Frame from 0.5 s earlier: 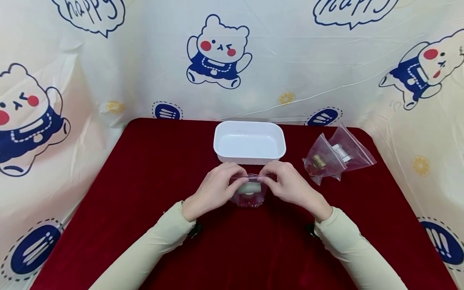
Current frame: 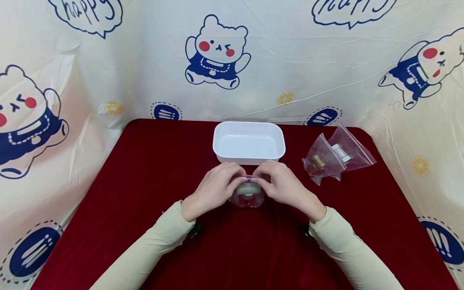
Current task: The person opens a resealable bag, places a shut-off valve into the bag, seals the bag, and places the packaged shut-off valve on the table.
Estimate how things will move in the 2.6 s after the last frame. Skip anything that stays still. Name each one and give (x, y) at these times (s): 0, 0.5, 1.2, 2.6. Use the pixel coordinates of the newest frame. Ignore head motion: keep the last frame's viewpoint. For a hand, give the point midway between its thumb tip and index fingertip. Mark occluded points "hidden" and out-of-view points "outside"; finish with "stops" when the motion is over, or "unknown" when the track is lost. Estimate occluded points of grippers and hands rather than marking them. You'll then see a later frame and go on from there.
clear resealable bag with gray valve: (248, 192) (248, 192) (251, 192) (301, 164)
left hand: (238, 180) (234, 182) (230, 177) (223, 176)
right hand: (246, 181) (244, 184) (247, 183) (302, 156)

